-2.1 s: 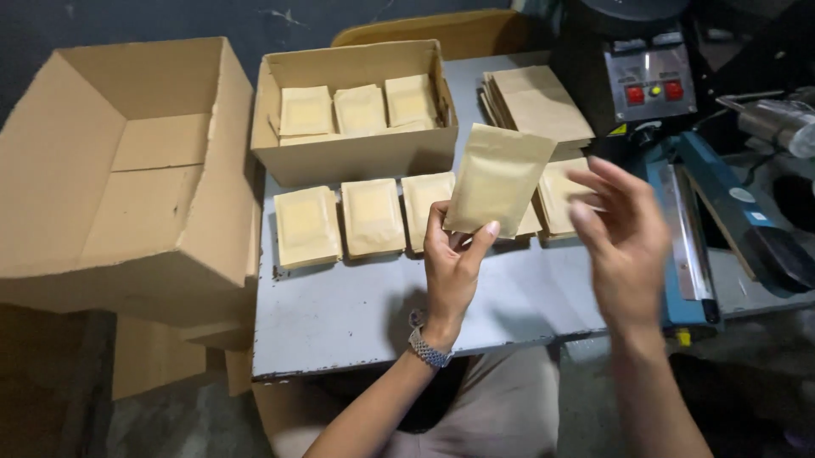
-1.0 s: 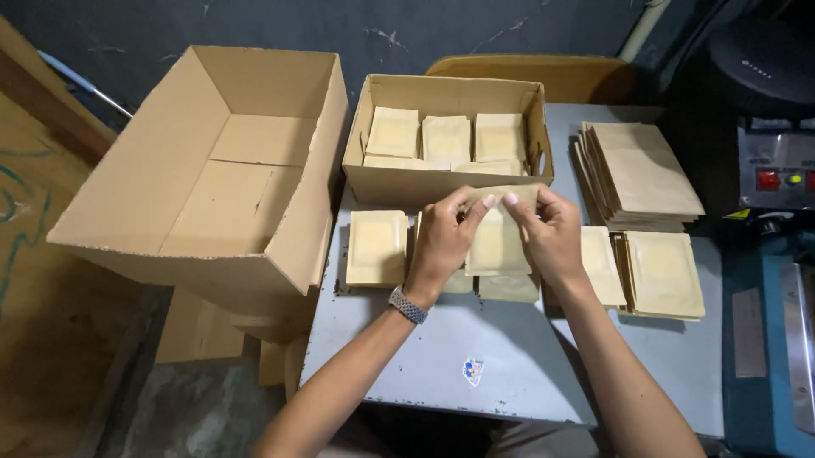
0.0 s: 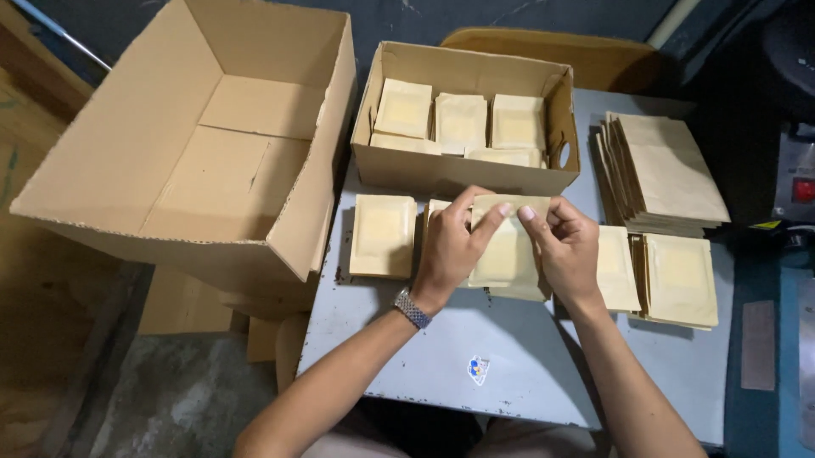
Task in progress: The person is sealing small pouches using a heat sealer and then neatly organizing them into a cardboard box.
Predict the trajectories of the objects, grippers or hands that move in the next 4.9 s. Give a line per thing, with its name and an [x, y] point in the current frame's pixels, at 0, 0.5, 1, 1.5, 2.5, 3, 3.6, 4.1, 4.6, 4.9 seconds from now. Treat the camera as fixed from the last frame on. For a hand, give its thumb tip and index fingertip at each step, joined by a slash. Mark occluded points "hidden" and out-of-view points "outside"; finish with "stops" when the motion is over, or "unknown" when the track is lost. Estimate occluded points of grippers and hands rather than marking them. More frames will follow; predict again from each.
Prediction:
small kraft paper pouch: [507, 242] [514, 249] [516, 240] [514, 241] [525, 195] [520, 179] [544, 196] [511, 226] [513, 246] [508, 254]
left hand: [499, 206]/[500, 209] [508, 215]/[504, 214] [503, 205]/[504, 205] [495, 205]/[486, 228] [524, 241]/[504, 209] [506, 216]/[502, 222] [504, 217]/[510, 220] [490, 210]/[494, 189] [499, 210]/[506, 214] [508, 214]/[511, 218]
right hand: [531, 210]/[532, 219] [526, 214]/[531, 224] [536, 210]/[542, 214] [540, 205]/[540, 216] [545, 199]/[543, 210] [539, 203]/[536, 207] [539, 206]/[540, 203] [555, 216]/[544, 209] [542, 205]/[531, 206] [526, 213]/[523, 215]

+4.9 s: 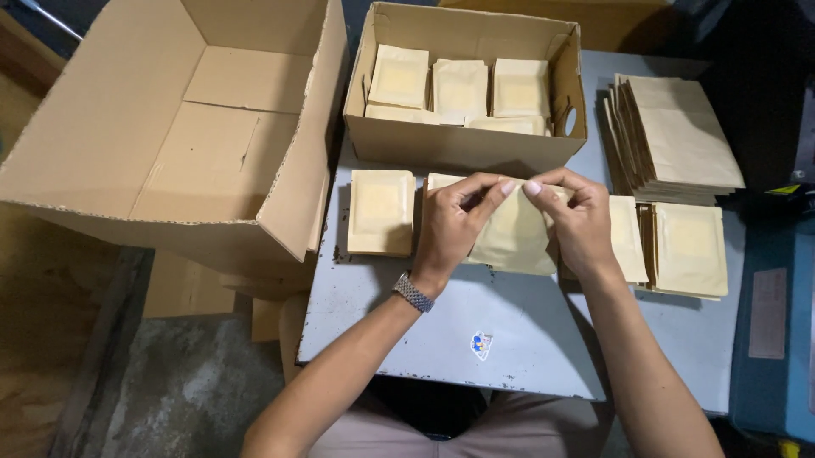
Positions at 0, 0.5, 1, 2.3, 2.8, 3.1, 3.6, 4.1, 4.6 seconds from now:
small kraft paper pouch: [513, 225] [505, 183] [531, 158] [501, 171] [393, 216] [374, 212] [368, 208] [373, 211] [379, 213]
left hand: [513, 183]/[517, 187] [492, 170]/[486, 180] [501, 190]/[491, 158] [367, 180]/[374, 166] [334, 221]/[338, 188] [340, 226]/[342, 194] [364, 239]/[347, 206] [357, 254]/[347, 207] [334, 251]/[339, 199]
right hand: [532, 182]/[529, 184] [513, 192]/[515, 192] [536, 177]/[542, 175] [523, 181]/[537, 144] [407, 215]/[406, 196] [390, 215]/[388, 198] [381, 233]/[375, 201] [384, 246]/[377, 203] [390, 249]/[384, 206]

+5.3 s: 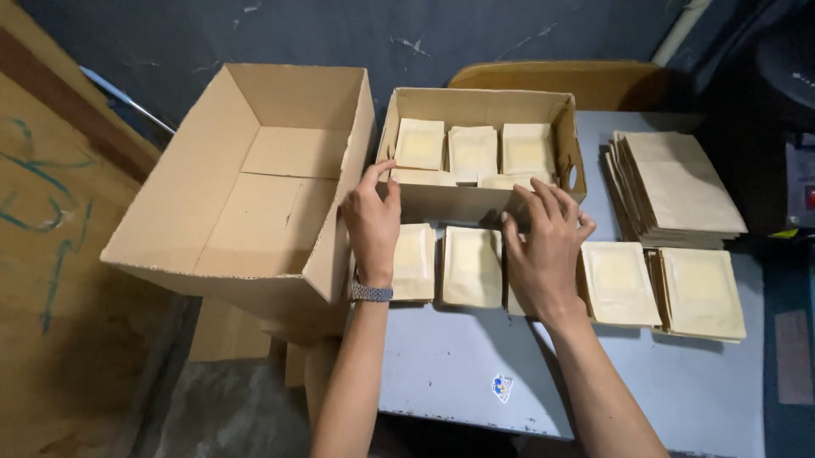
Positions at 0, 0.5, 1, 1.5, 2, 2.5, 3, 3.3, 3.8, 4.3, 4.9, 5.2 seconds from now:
small kraft paper pouch: [513, 182] [513, 182] [513, 182] [505, 183] [506, 174] [485, 114] [468, 205] [468, 215] [479, 225] [484, 229] stops
left hand: [389, 184]/[395, 166] [386, 182]/[392, 170] [390, 184]/[394, 173] [391, 180]/[393, 171] [392, 177]/[393, 170] [410, 170]/[405, 161] [435, 193]/[440, 199] [428, 189]/[433, 198] [437, 196]/[443, 212] [439, 200]/[437, 228] [439, 200]/[435, 235] [429, 200]/[435, 244]
right hand: [505, 216]/[515, 190] [505, 208]/[509, 183] [494, 164]/[491, 158] [496, 187]/[493, 174] [496, 167]/[492, 161] [506, 135]/[519, 90] [508, 180]/[490, 191] [516, 191]/[498, 217] [529, 199]/[509, 227] [545, 209]/[524, 233] [538, 210]/[521, 234] [545, 209]/[525, 231]

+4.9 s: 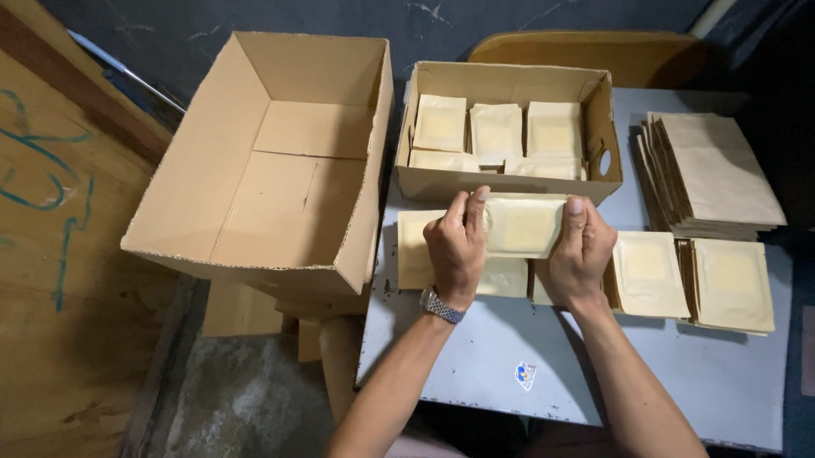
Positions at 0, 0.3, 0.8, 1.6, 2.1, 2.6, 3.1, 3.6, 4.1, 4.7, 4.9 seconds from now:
small kraft paper pouch: [523, 225] [526, 226] [535, 219] [504, 214] [501, 212] [535, 204] [513, 216] [523, 218] [531, 220] [511, 200] [518, 232]
left hand: [483, 193]/[476, 228] [473, 193]/[474, 238] [497, 203]/[485, 231] [451, 191]/[460, 209] [445, 188]/[455, 210] [493, 200]/[490, 205] [486, 191]/[475, 164] [488, 195]/[491, 199] [484, 199]/[483, 217] [513, 202]/[498, 215] [526, 233]/[513, 225]
right hand: [582, 203]/[559, 226] [590, 202]/[564, 224] [601, 199]/[572, 222] [546, 212]/[532, 251] [537, 216]/[535, 255] [548, 205]/[563, 195] [528, 230]/[535, 222] [581, 198]/[557, 210] [588, 198]/[560, 221] [574, 200]/[556, 183] [579, 200]/[572, 180]

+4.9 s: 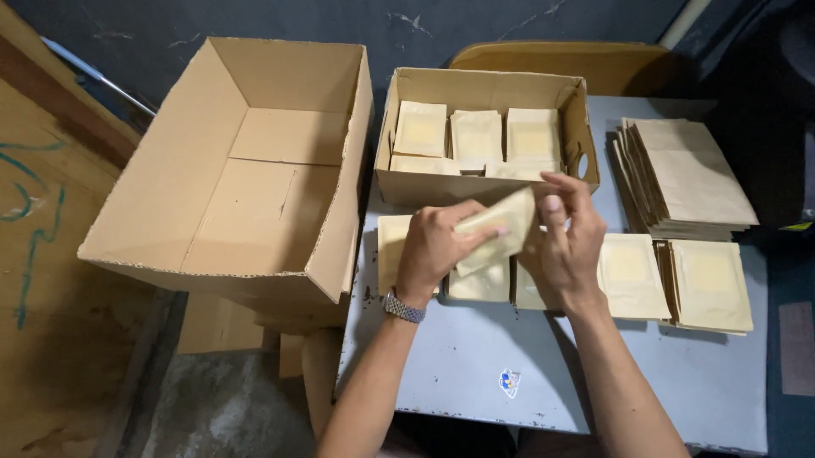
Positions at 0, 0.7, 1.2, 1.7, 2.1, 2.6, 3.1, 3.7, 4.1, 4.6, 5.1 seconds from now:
small kraft paper pouch: [495, 230] [525, 228] [530, 232] [565, 249] [587, 252] [622, 257] outside outside outside outside outside
left hand: [503, 231]/[490, 224] [517, 236]/[496, 250] [516, 231]/[493, 254] [546, 254]/[522, 265] [565, 256]/[550, 259] [605, 255]/[594, 247] [814, 355]/[809, 358] outside/[812, 331] outside outside outside
right hand: [553, 195]/[548, 176] [591, 190]/[569, 212] [599, 196]/[580, 221] [636, 221]/[616, 241] [628, 277]/[619, 299] outside outside outside outside outside outside

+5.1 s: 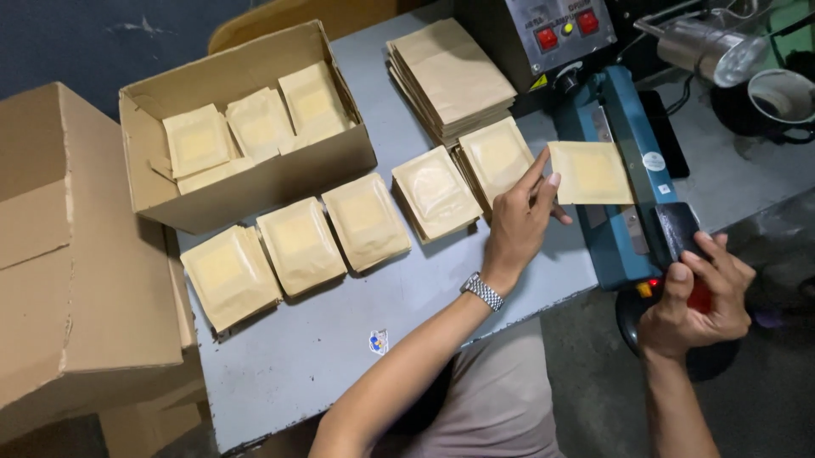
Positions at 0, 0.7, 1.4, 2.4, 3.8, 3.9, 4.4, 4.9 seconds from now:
small kraft paper pouch: [591, 173] [588, 176] [593, 175] [590, 175] [590, 199] [591, 199] [591, 184] [596, 176]
teal heat sealer lever with black handle: [651, 167] [654, 167] [664, 168] [657, 168] [681, 162] [680, 163] [679, 165] [673, 166]
left hand: [553, 179]/[546, 147] [543, 193]/[537, 157] [551, 201]/[545, 157] [550, 204]/[559, 166] [562, 201]/[560, 168] [576, 214]/[560, 168] [581, 215]/[548, 158] [594, 209]/[559, 151]
right hand: [681, 265]/[687, 254] [684, 264]/[686, 252] [688, 266]/[692, 253] [687, 267]/[689, 254] [722, 246]/[728, 230] [718, 250]/[729, 232] [716, 251]/[724, 234] [695, 262]/[701, 247]

